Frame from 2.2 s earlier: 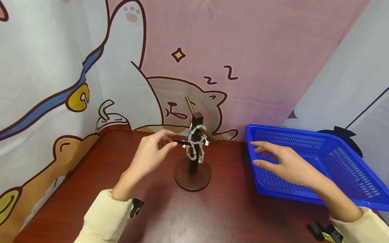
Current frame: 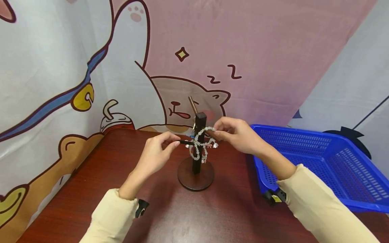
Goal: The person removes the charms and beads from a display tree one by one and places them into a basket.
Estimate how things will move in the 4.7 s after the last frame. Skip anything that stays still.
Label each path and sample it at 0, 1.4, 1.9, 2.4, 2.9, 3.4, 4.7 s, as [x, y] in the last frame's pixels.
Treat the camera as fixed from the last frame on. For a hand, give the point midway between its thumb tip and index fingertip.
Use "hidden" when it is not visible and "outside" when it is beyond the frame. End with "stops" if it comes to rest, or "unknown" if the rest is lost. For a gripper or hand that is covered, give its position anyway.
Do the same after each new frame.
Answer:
pale bead bracelet with clustered charms: [206, 136] [244, 147] [270, 155] [285, 171] [284, 179] [274, 183] [274, 183]
right hand: [218, 135] [259, 142] [286, 153] [299, 169] [298, 176] [298, 169] [241, 150]

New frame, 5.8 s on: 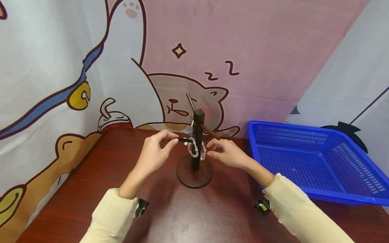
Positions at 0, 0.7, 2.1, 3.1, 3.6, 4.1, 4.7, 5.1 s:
pale bead bracelet with dangling charms: [203, 150] [203, 150] [204, 150] [209, 144] [215, 138] [223, 133] [234, 133] [251, 139]
right hand: [212, 152] [208, 154] [212, 151] [219, 145] [226, 139] [234, 134] [246, 133] [265, 138]

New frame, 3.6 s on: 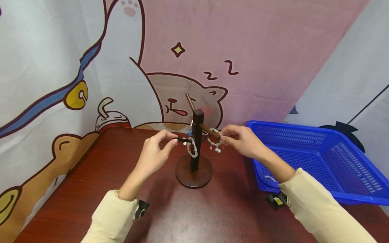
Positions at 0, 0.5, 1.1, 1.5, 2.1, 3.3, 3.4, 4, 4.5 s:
pale bead bracelet with dangling charms: [215, 138] [223, 133] [234, 133] [251, 139] [276, 152] [271, 177] stops
right hand: [225, 139] [234, 134] [246, 133] [264, 138] [291, 152] [296, 170] [296, 169] [290, 158] [273, 149]

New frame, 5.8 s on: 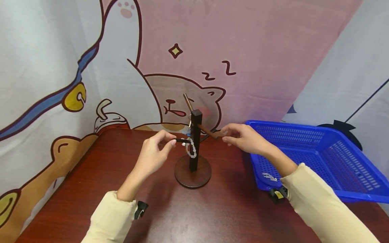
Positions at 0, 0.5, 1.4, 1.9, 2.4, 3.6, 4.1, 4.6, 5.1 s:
left hand: [179, 141] [179, 141] [179, 140] [178, 137] [179, 131] [179, 130] [189, 141] [190, 140] [186, 137]
right hand: [226, 137] [220, 132] [219, 132] [222, 136] [225, 142] [225, 149] stops

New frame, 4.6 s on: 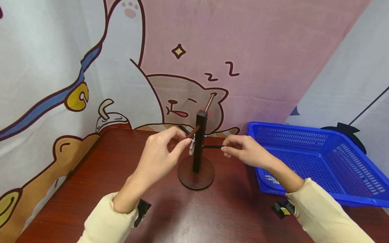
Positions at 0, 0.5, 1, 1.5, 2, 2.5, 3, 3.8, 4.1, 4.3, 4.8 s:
left hand: [193, 141] [189, 138] [183, 132] [179, 122] [180, 117] stops
right hand: [227, 151] [227, 152] [224, 155] [218, 158] [211, 160] [210, 161] [217, 148] [218, 136] [216, 136] [217, 137] [219, 139]

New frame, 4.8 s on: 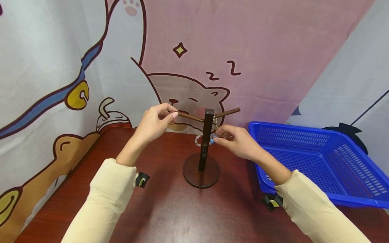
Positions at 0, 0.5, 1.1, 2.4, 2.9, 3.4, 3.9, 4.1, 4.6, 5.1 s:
metal keychain with blue charm: [215, 132] [216, 132] [221, 130] [246, 120] [263, 131] [274, 150] [278, 169] [278, 173] [275, 180] [275, 180]
right hand: [220, 139] [223, 140] [230, 135] [259, 125] [272, 131] [285, 148] [288, 167] [288, 171] [286, 164] [268, 150]

